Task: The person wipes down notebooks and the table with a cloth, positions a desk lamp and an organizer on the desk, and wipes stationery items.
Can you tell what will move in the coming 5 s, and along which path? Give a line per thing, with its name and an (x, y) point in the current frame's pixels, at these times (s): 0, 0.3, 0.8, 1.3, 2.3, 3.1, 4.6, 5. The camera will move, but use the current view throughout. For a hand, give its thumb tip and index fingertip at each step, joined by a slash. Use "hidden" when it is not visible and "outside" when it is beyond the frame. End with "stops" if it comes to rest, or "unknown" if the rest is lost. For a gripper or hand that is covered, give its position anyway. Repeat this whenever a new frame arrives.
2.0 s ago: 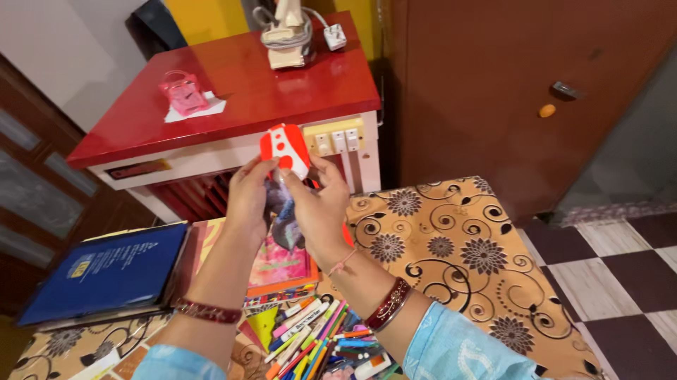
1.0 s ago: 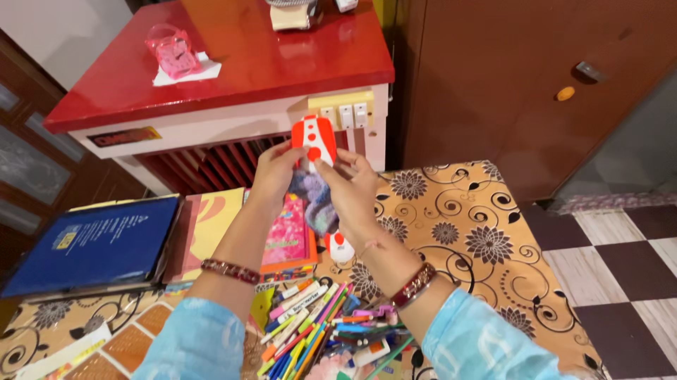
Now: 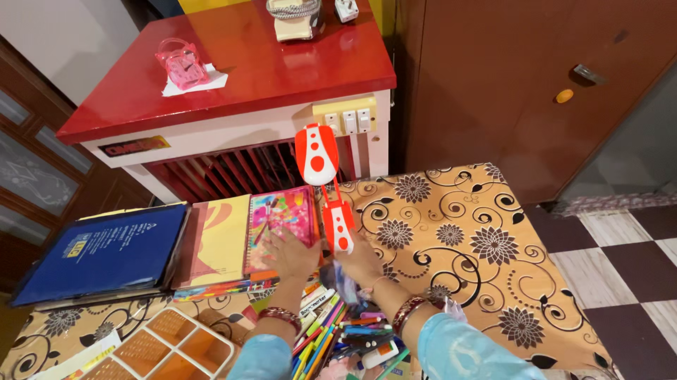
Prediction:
blue-purple cloth: (341, 281) (338, 288) (335, 287) (338, 282) (349, 302) (245, 370) (428, 268) (466, 283)
orange and white desk organizer: (164, 354) (164, 354) (164, 354) (164, 354) (164, 354) outside (420, 261) (454, 235)
left hand: (324, 242)/(281, 228) (324, 253)/(288, 238) (323, 255)/(288, 237) (324, 258)/(288, 240) (303, 301)/(294, 291) (203, 361)/(227, 333) (371, 296)/(356, 281) (388, 265)/(376, 260)
right hand: (335, 251)/(339, 229) (333, 263)/(340, 236) (339, 263)/(337, 240) (341, 260)/(335, 241) (347, 270)/(347, 267) (222, 350)/(222, 338) (430, 233)/(432, 227) (473, 252)/(476, 235)

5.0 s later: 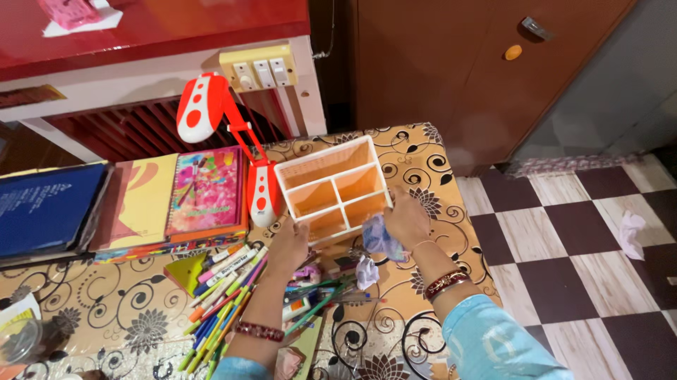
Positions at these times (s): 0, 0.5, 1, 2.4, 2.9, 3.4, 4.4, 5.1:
blue-purple cloth: (380, 239) (386, 246) (381, 222) (168, 312) (187, 297) (254, 206) (302, 170) (307, 204)
orange and white desk organizer: (334, 192) (332, 204) (315, 227) (131, 334) (110, 328) (119, 325) stops
left hand: (305, 223)/(297, 219) (295, 241)/(287, 226) (275, 260)/(265, 254) outside (169, 321)/(164, 310) (258, 219)/(251, 212) (310, 221)/(292, 194) (320, 229)/(287, 195)
right hand: (387, 209)/(393, 192) (376, 224)/(379, 205) (369, 193)/(371, 202) (140, 292)/(140, 282) (161, 278)/(174, 270) (259, 182)/(263, 182) (301, 190)/(291, 164) (306, 234)/(293, 211)

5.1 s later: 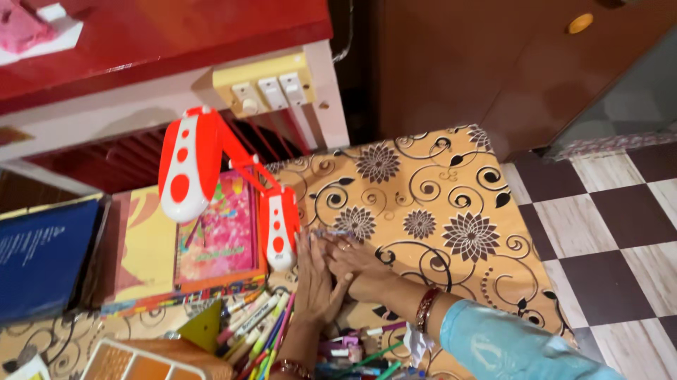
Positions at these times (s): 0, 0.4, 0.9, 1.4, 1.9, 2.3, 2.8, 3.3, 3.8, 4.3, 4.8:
blue-purple cloth: (336, 239) (314, 200) (366, 167) (338, 232) (406, 207) (362, 239) (462, 217) (470, 169) (422, 155) (387, 197) (344, 248)
left hand: (356, 273)/(313, 232) (357, 269)/(316, 228) (358, 267)/(322, 228) (350, 262)/(318, 227) (351, 262)/(330, 229) (351, 259)/(339, 228) (393, 245)/(369, 213) (408, 235)/(384, 204) (409, 237)/(381, 203) (406, 238)/(374, 206) (373, 264)/(354, 240)
right hand: (339, 276)/(320, 248) (320, 225)/(309, 196) (365, 185)/(370, 154) (353, 257)/(332, 225) (406, 236)/(408, 192) (373, 274)/(364, 234) (448, 244)/(462, 212) (452, 189)/(471, 161) (408, 185)/(425, 153) (395, 231)/(389, 190) (370, 324)/(354, 291)

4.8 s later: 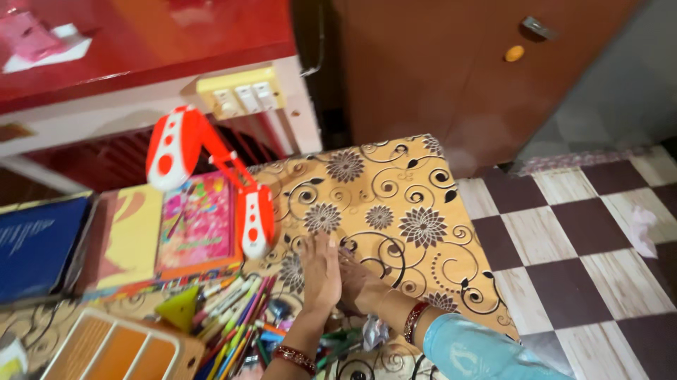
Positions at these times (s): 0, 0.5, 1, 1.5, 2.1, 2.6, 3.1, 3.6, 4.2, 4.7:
blue-purple cloth: (309, 233) (256, 286) (181, 361) (230, 347) (289, 329) (366, 293) (381, 302) (381, 301) (379, 303) (403, 316)
orange and white desk organizer: (122, 350) (122, 350) (122, 350) outside (220, 280) (299, 233) (334, 244) (338, 241) (337, 244) (340, 247)
left hand: (333, 245)/(320, 227) (291, 308)/(273, 282) outside outside (239, 365)/(243, 345) (317, 306)/(325, 292) (346, 299)/(353, 291) (347, 296)/(351, 289) (336, 321)/(336, 288) (330, 346)/(324, 314)
right hand: (332, 300)/(320, 274) (310, 325)/(289, 290) (169, 368)/(176, 353) outside (278, 342)/(277, 319) (353, 297)/(356, 276) (373, 296)/(382, 281) (374, 295)/(383, 282) (371, 296)/(383, 282) (402, 301)/(417, 286)

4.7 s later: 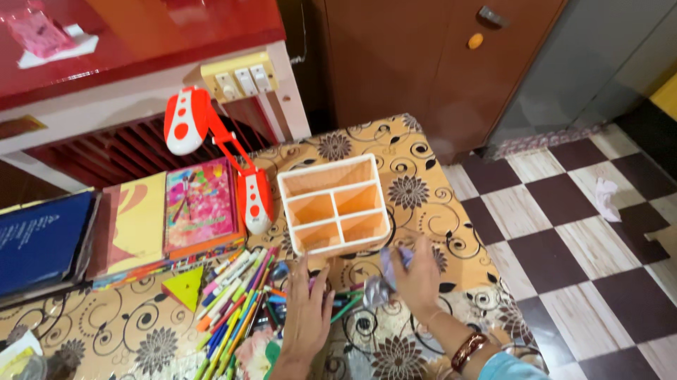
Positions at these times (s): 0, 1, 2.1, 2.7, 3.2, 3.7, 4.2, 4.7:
blue-purple cloth: (395, 264) (331, 286) (313, 294) (309, 294) (306, 296) (304, 293) (313, 283) (313, 289)
pink flower with green stem: (260, 357) (260, 357) (250, 345) (249, 343) (146, 376) outside stops
left hand: (332, 294)/(324, 266) (319, 340)/(308, 295) (262, 361)/(239, 330) (257, 357)/(225, 333) (149, 377)/outside (250, 343)/(234, 331) (239, 345)/(225, 328) (272, 324)/(266, 313)
right hand: (393, 251)/(405, 237) (332, 316)/(322, 302) (323, 325)/(311, 307) (322, 329)/(310, 313) (317, 328)/(308, 314) (321, 325)/(302, 309) (329, 307)/(313, 292) (320, 311)/(314, 273)

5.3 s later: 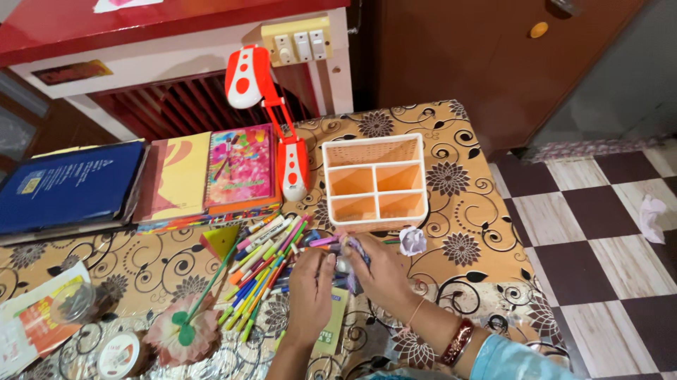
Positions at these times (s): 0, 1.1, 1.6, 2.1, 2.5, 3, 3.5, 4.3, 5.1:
blue-purple cloth: (354, 259) (340, 251) (351, 253) (355, 249) (343, 244) (342, 233) (329, 240) (343, 249) (331, 251)
small white glue bottle: (341, 264) (333, 251) hidden hidden hidden hidden hidden (350, 241) (312, 248)
left hand: (330, 255)/(330, 256) (315, 255)/(344, 243) (340, 247)/(334, 221) (326, 238)/(322, 225) (326, 238)/(307, 210) (330, 238)/(305, 215) (300, 240)/(305, 222) (349, 239)/(354, 235) (286, 241)/(308, 226)
right hand: (346, 252)/(345, 239) (346, 257)/(335, 234) (353, 242)/(352, 239) (371, 218)/(346, 224) (348, 243)/(338, 222) (351, 245)/(343, 233) (338, 258)/(332, 219) (354, 242)/(340, 240) (343, 245)/(332, 237)

